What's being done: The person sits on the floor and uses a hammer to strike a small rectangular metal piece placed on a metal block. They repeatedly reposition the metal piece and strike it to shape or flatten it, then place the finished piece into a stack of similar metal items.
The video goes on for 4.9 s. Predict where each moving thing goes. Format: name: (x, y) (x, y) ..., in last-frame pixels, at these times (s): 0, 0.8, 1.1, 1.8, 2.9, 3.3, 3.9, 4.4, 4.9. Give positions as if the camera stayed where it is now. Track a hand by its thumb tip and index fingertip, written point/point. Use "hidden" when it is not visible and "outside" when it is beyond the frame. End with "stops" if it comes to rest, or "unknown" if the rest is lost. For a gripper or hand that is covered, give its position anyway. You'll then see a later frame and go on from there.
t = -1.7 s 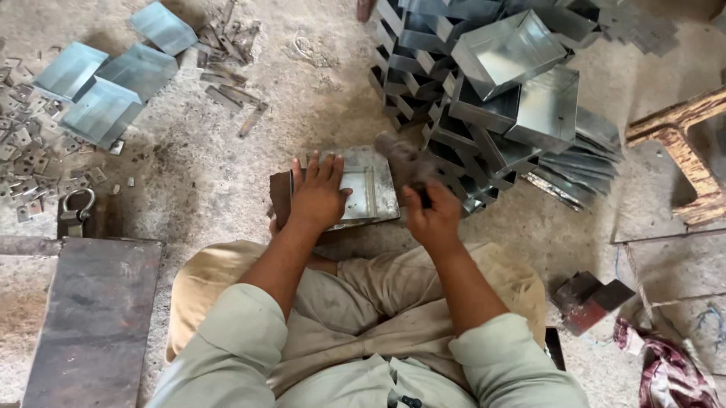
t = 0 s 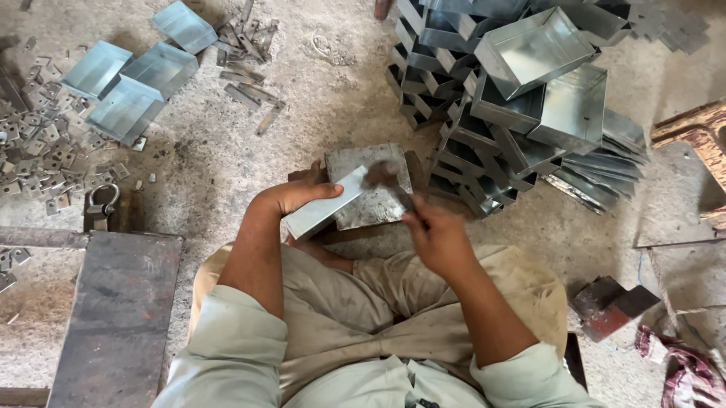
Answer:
metal hammer: (399, 193) (641, 215) (414, 169) (429, 176) (414, 203) stops
rectangular sheet-metal tray: (327, 204) (358, 153) (359, 149) (365, 151) (112, 52) stops
rectangular sheet-metal tray: (534, 51) (534, 51) (534, 51) (534, 51) (534, 51) (534, 51) (449, 111) (365, 169) (341, 173)
left hand: (338, 190)/(312, 162) (369, 193)/(328, 120) (367, 193)/(331, 124) (364, 194)/(330, 125) (335, 161)/(320, 125) (334, 161)/(321, 131) (325, 140)/(331, 144) (333, 154)/(331, 146) (334, 181)/(344, 163)
right hand: (422, 209)/(428, 193) (664, 224)/(642, 206) (437, 196)/(444, 174) (425, 198)/(432, 181) (443, 177)/(456, 155) (488, 85)/(517, 47) (427, 182)/(418, 168) (381, 230)/(380, 205) (547, 263)/(557, 243)

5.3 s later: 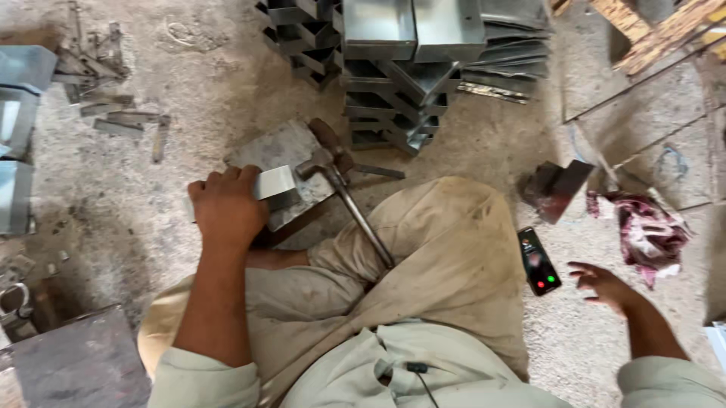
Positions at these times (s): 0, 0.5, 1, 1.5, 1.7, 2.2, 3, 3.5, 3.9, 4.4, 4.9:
metal hammer: (344, 195) (344, 195) (344, 195) (344, 195) (344, 195) (344, 195) (344, 195) (347, 188) (412, 96) (323, 135) (336, 121)
rectangular sheet-metal tray: (250, 190) (242, 190) (239, 191) (241, 189) (240, 188) (240, 189) (244, 193) (229, 192) (237, 195) (233, 195) (271, 173)
left hand: (256, 200)/(255, 178) (257, 202)/(249, 177) (255, 201)/(245, 175) (256, 200)/(247, 175) (256, 199)/(245, 173) (255, 199)/(246, 174) (246, 194)/(248, 176) (242, 191)/(243, 175) (249, 187)/(251, 179) (246, 186)/(249, 180) (252, 192)/(236, 165)
right hand: (572, 280)/(563, 259) (543, 274)/(539, 266) (546, 255)/(543, 262) (540, 267)/(537, 263) (542, 257)/(540, 262) (542, 261)/(538, 262) (413, 190)/(417, 177) (340, 199)/(343, 173) (384, 122)/(399, 92) (324, 160)/(326, 126) (346, 145)/(344, 102)

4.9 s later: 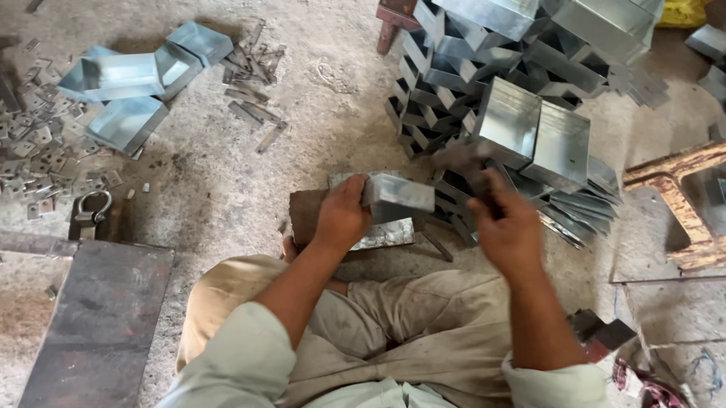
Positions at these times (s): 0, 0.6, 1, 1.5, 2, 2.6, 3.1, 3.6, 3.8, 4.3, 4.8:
metal hammer: (479, 181) (407, 184) (395, 180) (415, 180) (409, 188) (508, 184) (451, 194) (432, 213) (436, 211) (677, 258) (481, 211)
rectangular sheet-metal tray: (397, 197) (390, 196) (391, 192) (390, 190) (388, 189) (347, 192) (349, 191) (353, 200) (359, 194) (374, 176) (374, 167)
left hand: (362, 204)/(365, 178) (372, 197)/(364, 177) (373, 195)/(367, 177) (369, 194)/(366, 176) (369, 190)/(365, 175) (356, 190)/(370, 178) (354, 196)/(371, 179) (361, 186)/(353, 167) (370, 228)/(351, 166) (386, 217)/(345, 146) (385, 214)/(346, 146)
right hand: (470, 203)/(488, 171) (407, 199)/(412, 160) (406, 193)/(409, 162) (410, 203)/(415, 172) (410, 205)/(416, 175) (485, 204)/(514, 178) (443, 209)/(455, 186) (428, 222)/(433, 205) (432, 221)/(434, 204) outside (466, 229)/(486, 207)

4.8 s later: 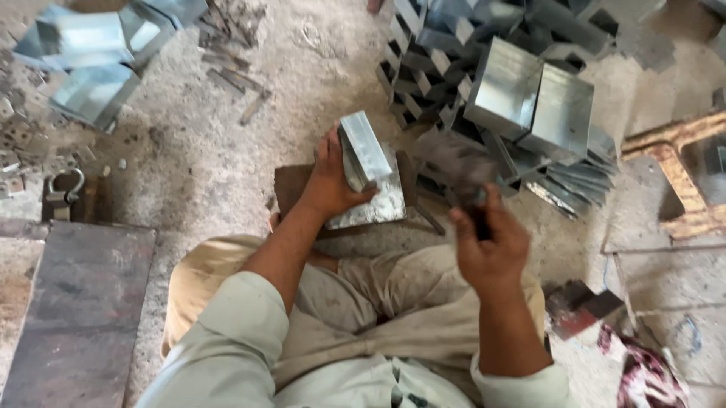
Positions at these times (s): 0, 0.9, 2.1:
metal hammer: (472, 195) (421, 213) (672, 233)
rectangular sheet-metal tray: (363, 150) (340, 187) (343, 181)
left hand: (375, 198)/(334, 127) (373, 186)/(335, 147) (355, 177)/(360, 171)
right hand: (456, 213)/(477, 191) (413, 220)/(413, 223) (667, 225)/(700, 218)

